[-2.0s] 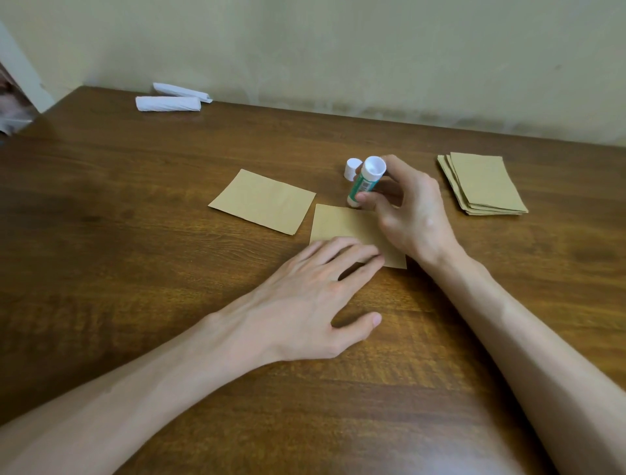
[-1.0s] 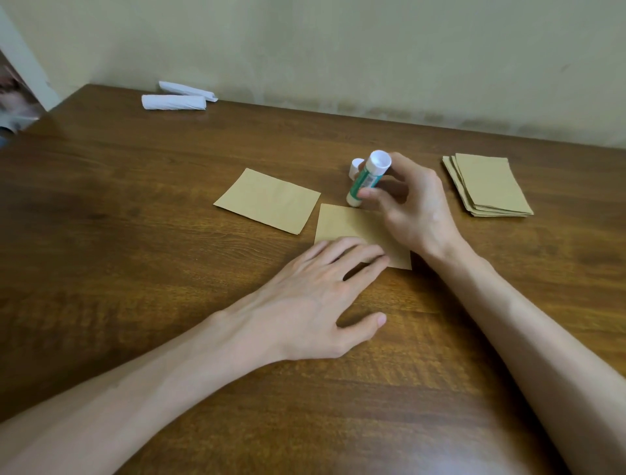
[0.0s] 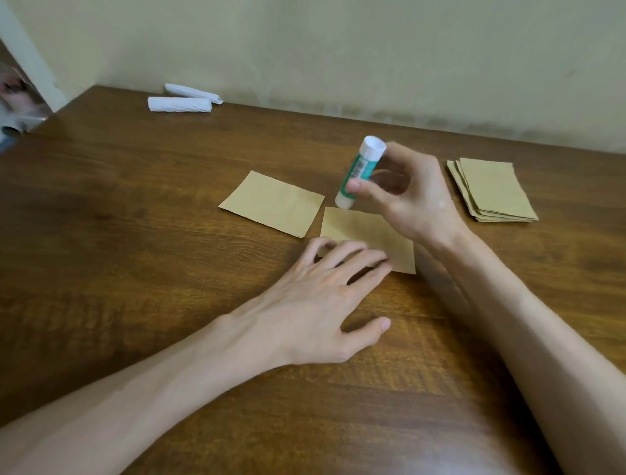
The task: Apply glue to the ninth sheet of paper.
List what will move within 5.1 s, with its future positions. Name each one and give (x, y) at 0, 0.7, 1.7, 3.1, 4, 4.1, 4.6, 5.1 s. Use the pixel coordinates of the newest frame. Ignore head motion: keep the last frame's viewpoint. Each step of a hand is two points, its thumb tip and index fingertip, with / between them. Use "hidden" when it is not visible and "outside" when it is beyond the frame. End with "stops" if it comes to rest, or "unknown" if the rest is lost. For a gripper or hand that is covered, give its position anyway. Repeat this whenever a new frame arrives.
green and white glue stick: (359, 172) (338, 194) (447, 161) (376, 202) (406, 200) (408, 200) (393, 200) (385, 206)
brown paper sheet: (369, 237) (369, 237) (391, 261) (401, 271) stops
left hand: (387, 315)/(389, 257) (388, 314)/(389, 260) (403, 291)/(399, 256) (360, 267)/(357, 239) (360, 266)/(354, 242) stops
right hand: (348, 185)/(358, 168) (333, 206)/(337, 187) (433, 167)/(448, 160) (364, 213)/(371, 196) (395, 209)/(405, 203) (398, 209)/(408, 204) (386, 210)/(389, 197) (377, 215)/(384, 204)

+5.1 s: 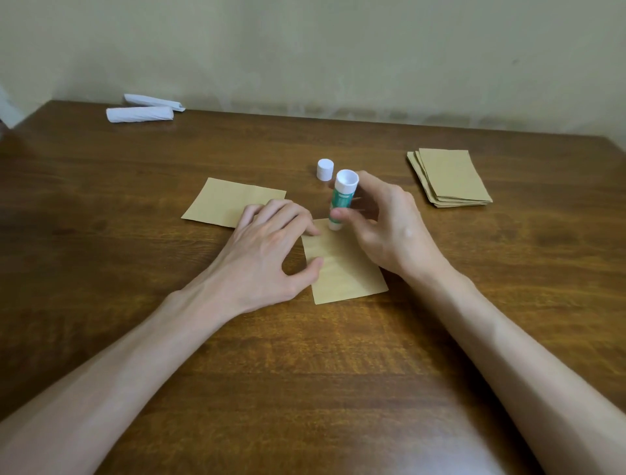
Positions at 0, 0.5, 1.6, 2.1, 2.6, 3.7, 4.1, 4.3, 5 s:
green and white glue stick: (342, 200) (351, 198) (346, 203) (371, 197) (336, 204) (362, 190) (337, 207) (343, 207) (365, 198)
left hand: (322, 258)/(317, 238) (323, 258)/(317, 236) (321, 258)/(315, 236) (320, 257)/(315, 236) (317, 251)/(309, 230) stops
right hand: (335, 209)/(342, 198) (339, 207)/(352, 199) (341, 214)/(348, 206) (361, 204)/(371, 197) (325, 213)/(335, 205) (352, 194)/(361, 188) (328, 217)/(335, 201) (325, 221)/(348, 204) (351, 206)/(367, 195)

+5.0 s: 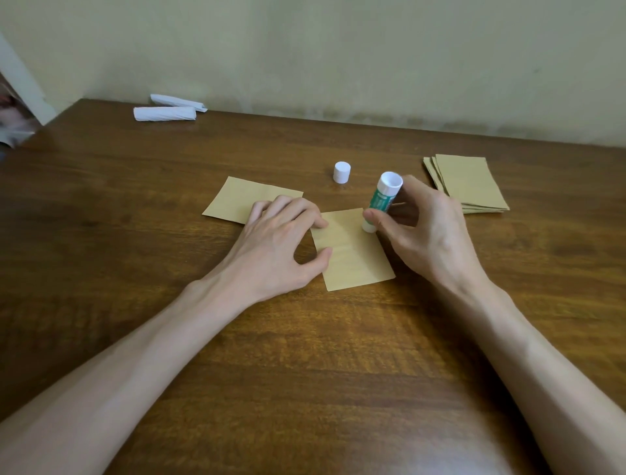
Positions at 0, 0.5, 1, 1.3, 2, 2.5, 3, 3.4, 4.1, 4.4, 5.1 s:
green and white glue stick: (381, 202) (355, 210) (365, 212) (377, 208) (359, 216) (361, 217) (383, 214) (413, 193) (362, 221) (377, 218) (388, 203)
left hand: (332, 248)/(325, 226) (330, 244)/(322, 224) (329, 244)/(322, 224) (329, 245)/(321, 224) (329, 245)/(321, 224) (330, 245)/(322, 223) (330, 246)/(321, 224) (331, 245)/(323, 224) (330, 244)/(320, 223) (329, 244)/(320, 222) (325, 238)/(315, 218)
right hand: (368, 209)/(384, 199) (345, 219)/(352, 198) (355, 228)/(359, 209) (368, 222)/(376, 206) (347, 228)/(356, 210) (346, 232)/(359, 216) (370, 228)/(377, 213) (391, 203)/(402, 194) (353, 235)/(357, 216) (366, 231)/(377, 217) (375, 215)/(380, 201)

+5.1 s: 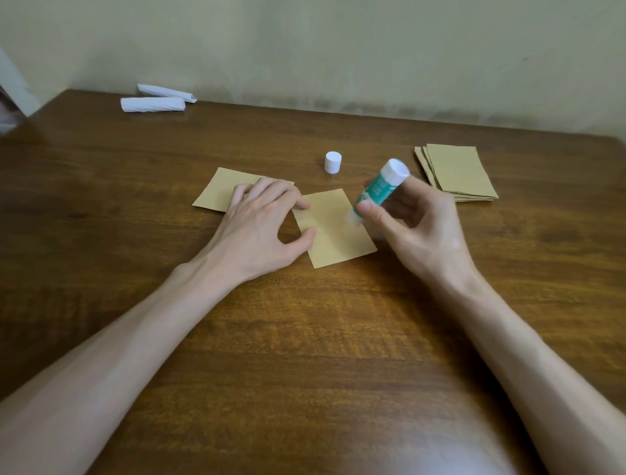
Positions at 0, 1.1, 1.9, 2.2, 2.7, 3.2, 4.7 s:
green and white glue stick: (378, 191) (360, 206) (373, 196) (354, 209) (355, 212) (376, 208) (374, 203)
left hand: (315, 227)/(306, 208) (317, 228)/(308, 205) (317, 228)/(308, 206) (314, 214)/(309, 206) (326, 244)/(318, 210) (326, 244)/(312, 203) (323, 236)/(307, 196)
right hand: (364, 203)/(370, 189) (350, 217)/(363, 204) (363, 208)/(370, 191) (343, 224)/(350, 197) (348, 224)/(348, 208) (368, 215)/(374, 203) (360, 218)/(364, 201)

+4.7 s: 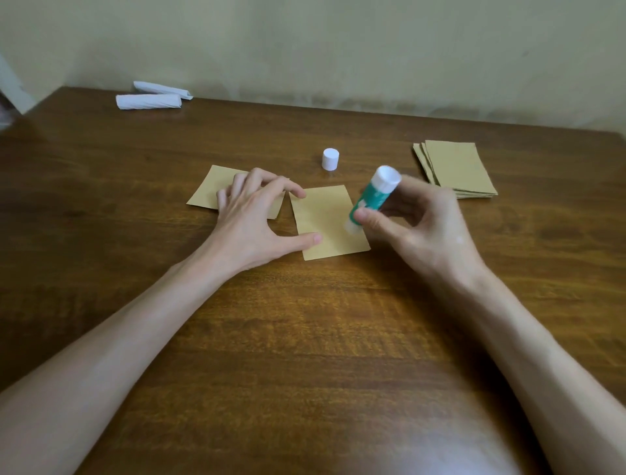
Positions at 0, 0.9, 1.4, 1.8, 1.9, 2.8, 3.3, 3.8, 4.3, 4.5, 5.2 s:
green and white glue stick: (371, 200) (373, 212) (358, 207) (352, 214) (353, 216) (378, 212) (385, 191) (342, 212) (330, 189) (330, 179) (368, 148)
brown paper sheet: (329, 220) (329, 220) (329, 220) (329, 220) (329, 220) (329, 220) (331, 224) (335, 236) (332, 229) stops
left hand: (320, 234)/(304, 193) (320, 234)/(304, 195) (320, 231)/(302, 192) (321, 229)/(301, 192) (320, 229)/(301, 192) (321, 233)/(301, 194) (322, 241)/(314, 218) (322, 243)/(307, 194) (320, 241)/(304, 186) (320, 242)/(304, 184) (320, 244)/(308, 203)
right hand: (357, 215)/(361, 199) (361, 227)/(365, 212) (349, 222)/(352, 205) (343, 230)/(343, 212) (346, 233)/(340, 212) (365, 226)/(372, 213) (370, 207)/(374, 196) (337, 230)/(339, 206) (322, 205)/(330, 173) (324, 193)/(332, 163) (353, 155)/(368, 139)

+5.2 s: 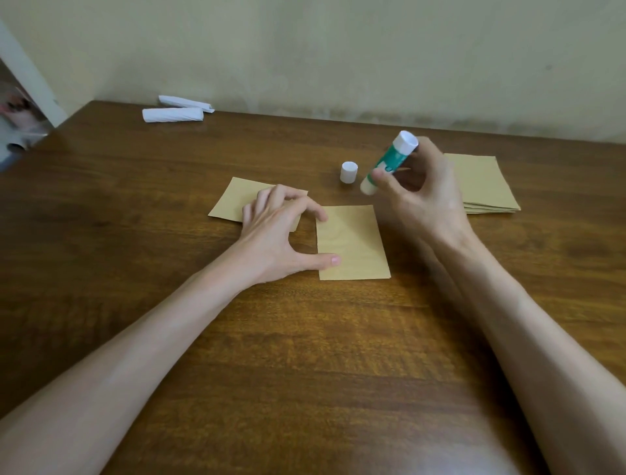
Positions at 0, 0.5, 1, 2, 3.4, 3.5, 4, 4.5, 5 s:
green and white glue stick: (389, 163) (333, 209) (328, 179) (336, 212) (339, 248) (344, 252) (337, 233) (333, 253) (361, 234)
left hand: (339, 258)/(327, 216) (338, 256)/(316, 195) (338, 255)/(312, 188) (320, 226)/(319, 216) (324, 242)/(327, 215) stops
right hand: (374, 170)/(389, 154) (330, 227)/(328, 205) (325, 195)/(331, 177) (335, 228)/(327, 209) (348, 257)/(331, 246) (351, 264)/(333, 248) (330, 255)/(330, 229) (337, 264)/(325, 241) (356, 252)/(352, 232)

